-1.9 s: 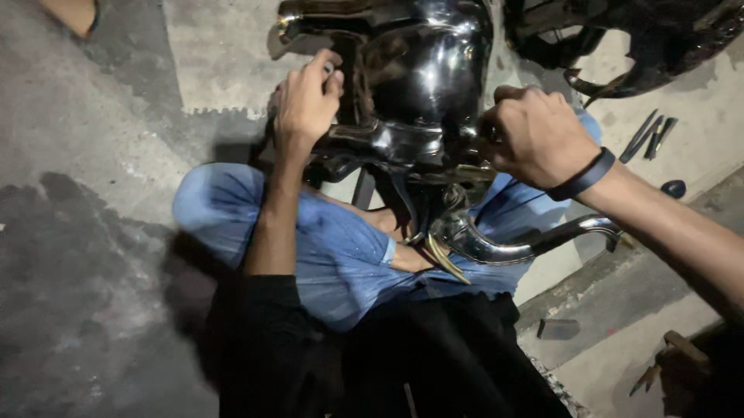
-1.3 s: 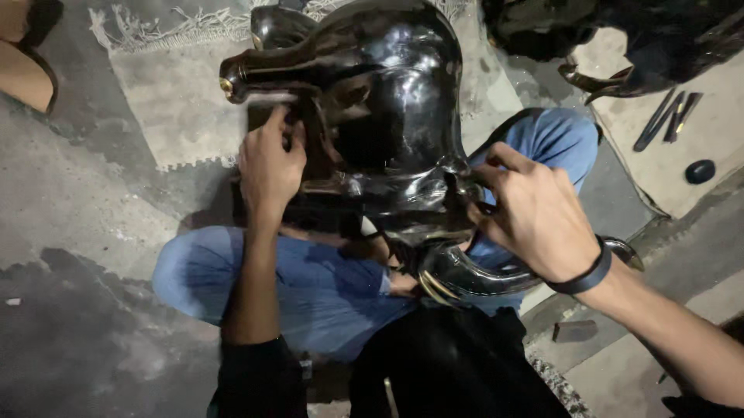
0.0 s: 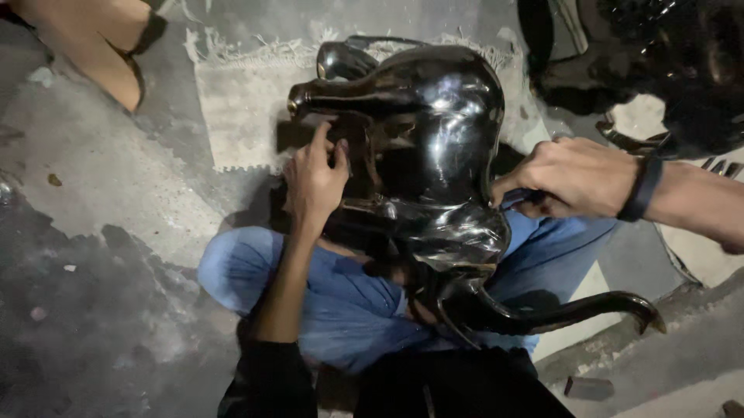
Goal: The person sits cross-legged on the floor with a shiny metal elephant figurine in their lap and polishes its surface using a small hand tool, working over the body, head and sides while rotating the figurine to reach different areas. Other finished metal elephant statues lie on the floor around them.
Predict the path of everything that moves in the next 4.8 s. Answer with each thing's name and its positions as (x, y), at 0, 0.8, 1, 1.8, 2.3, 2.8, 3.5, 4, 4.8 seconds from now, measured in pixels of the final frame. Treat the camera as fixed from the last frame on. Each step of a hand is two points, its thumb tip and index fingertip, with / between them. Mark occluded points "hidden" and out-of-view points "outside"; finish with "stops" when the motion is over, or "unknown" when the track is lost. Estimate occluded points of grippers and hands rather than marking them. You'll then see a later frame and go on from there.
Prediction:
small two-pronged metal divider tool: (521, 197) (507, 196) (506, 205) (526, 198) (509, 194) (494, 219) hidden hidden hidden
left hand: (341, 144)/(327, 122) (340, 145)/(337, 135) (342, 145)/(337, 136) (342, 145)/(338, 135) (342, 148)/(334, 138) (340, 146)/(333, 138) (343, 148)/(339, 141) stops
right hand: (530, 206)/(484, 197) (529, 197)/(486, 170) (516, 220)/(482, 177) (519, 216)/(515, 194) (503, 206)/(512, 184) (508, 234)/(473, 192) (495, 220)/(454, 208) (478, 218)/(448, 201) (473, 226)/(464, 223)

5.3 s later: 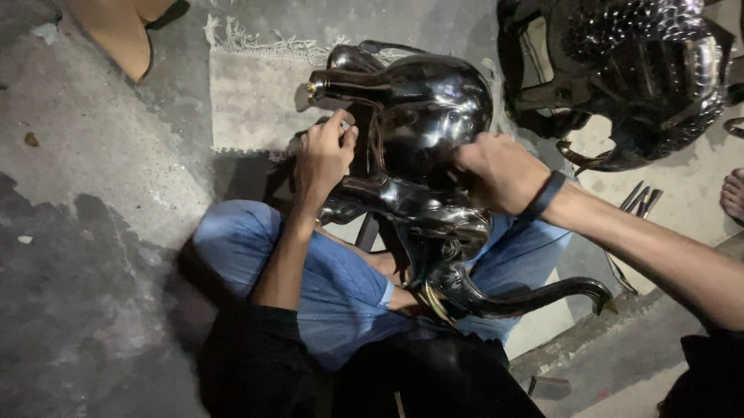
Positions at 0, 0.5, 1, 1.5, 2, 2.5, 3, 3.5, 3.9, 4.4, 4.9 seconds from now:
smooth shiny black metal elephant figurine: (428, 166) (426, 170) (418, 165) (437, 178) (433, 181) (444, 190) (437, 178) (443, 184) (432, 176) (449, 178) (431, 174)
small two-pronged metal divider tool: hidden hidden hidden (561, 203) (561, 210) (562, 192) (550, 193) (549, 185) (566, 182) (566, 175) (567, 186)
left hand: (356, 129)/(350, 122) (355, 128)/(348, 119) (354, 121)/(349, 113) (377, 155)/(369, 122) (488, 128)/(498, 92) (456, 154)/(459, 109) (488, 98)/(486, 64) (448, 168)/(439, 115) (494, 83)/(489, 54) (491, 153)/(498, 115) (481, 66)/(461, 58)
right hand: (473, 189)/(445, 167) (464, 203)/(457, 203) (476, 182)/(459, 144) (533, 203)/(532, 190) (566, 213)/(570, 204) (548, 197)/(558, 179) (546, 195)/(549, 181) (546, 185)/(548, 170) (566, 187)/(570, 172) (565, 179)/(566, 165) (545, 195)/(553, 169)

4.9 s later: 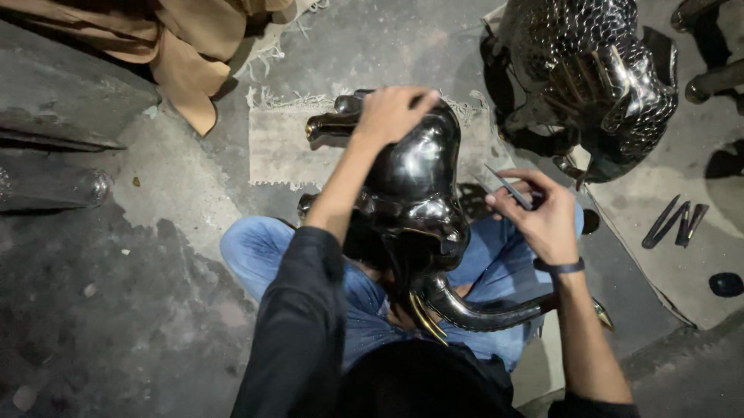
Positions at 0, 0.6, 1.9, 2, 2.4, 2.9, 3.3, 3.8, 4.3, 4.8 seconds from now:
smooth shiny black metal elephant figurine: (409, 192) (400, 192) (397, 187) (396, 187) (393, 184) (396, 192) (397, 194) (396, 193) (396, 191) (400, 197)
small two-pronged metal divider tool: (511, 189) (475, 168) (458, 166) (459, 164) (463, 159) (468, 152) (465, 157) (455, 165) (444, 174) (451, 193)
left hand: (435, 96)/(426, 92) (357, 128)/(353, 109) (335, 100)/(334, 111) (336, 101)/(334, 112) (336, 98)/(336, 108) (334, 101)/(334, 110) (333, 106)/(334, 117) stops
right hand: (490, 199)/(498, 175) (463, 181)/(463, 158) (469, 180)/(441, 155) (462, 169)/(445, 159) (454, 160)/(459, 154) (457, 171)/(451, 145) (457, 175)/(479, 153) (445, 166)/(448, 163) (438, 202)/(430, 177) (441, 196)/(444, 175)

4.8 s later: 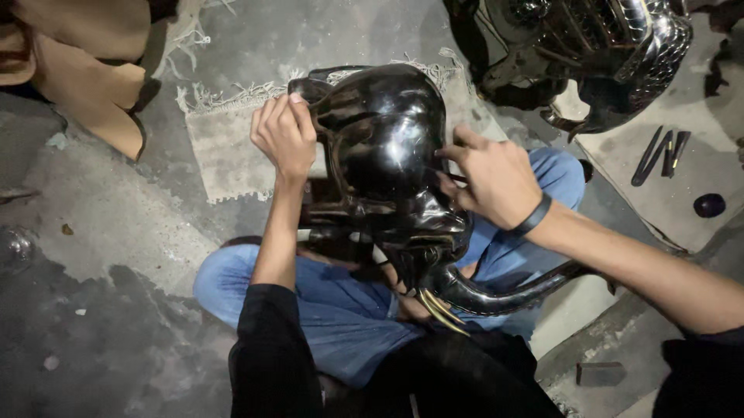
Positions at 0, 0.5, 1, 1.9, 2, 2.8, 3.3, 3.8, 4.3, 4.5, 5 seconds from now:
small two-pronged metal divider tool: (456, 176) (464, 138) (449, 136) (472, 87) (471, 87) (461, 88) (452, 79) (449, 100) (446, 124) hidden hidden
right hand: (445, 182)/(444, 156) (466, 154)/(441, 136) (468, 135)/(431, 123) (459, 106)/(465, 82) (456, 108)/(467, 80) (466, 103)/(466, 92) (459, 93)/(463, 95) (450, 122)/(449, 115) (462, 138)/(443, 116) (452, 129)/(452, 113) (423, 112)/(418, 82)

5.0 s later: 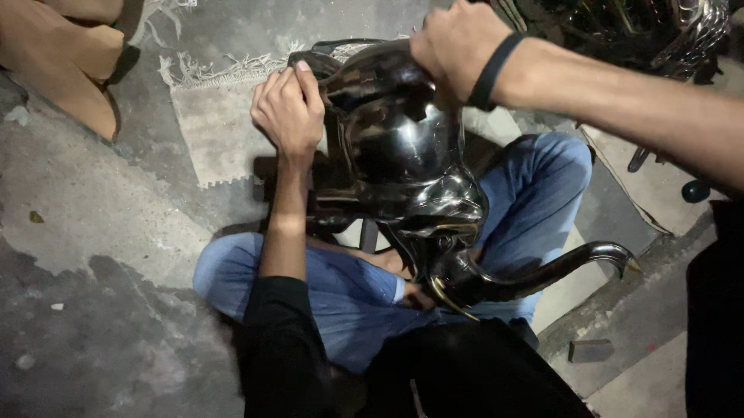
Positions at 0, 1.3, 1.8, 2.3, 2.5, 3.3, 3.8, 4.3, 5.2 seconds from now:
small two-pronged metal divider tool: hidden (489, 88) (468, 59) (496, 103) (488, 134) (460, 116) (466, 114) (460, 129) (484, 176)
left hand: (301, 64)/(305, 86) (307, 64)/(315, 83) (310, 65)/(317, 82) (312, 68)/(318, 78) (313, 67)/(320, 76) (313, 68)/(311, 79) (315, 68)/(315, 77) (312, 70)/(313, 74) (309, 78)/(310, 82)
right hand: (445, 91)/(442, 58) (486, 106)/(474, 80) (484, 57)/(451, 33) (495, 86)/(478, 62) (493, 145)/(494, 112) (461, 135)/(472, 104) (466, 131)/(472, 108) (469, 132)/(474, 106) (467, 193)/(481, 165)

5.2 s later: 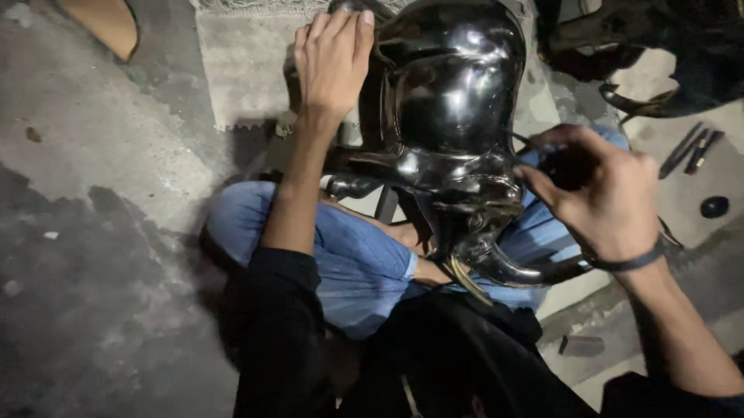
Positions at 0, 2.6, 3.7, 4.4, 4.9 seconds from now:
small two-pronged metal divider tool: (546, 153) hidden hidden (468, 152) (489, 143)
right hand: (524, 169)/(545, 141) (469, 169)/(473, 159) (464, 160)/(471, 139) (471, 171)/(481, 131) (504, 144)/(488, 110)

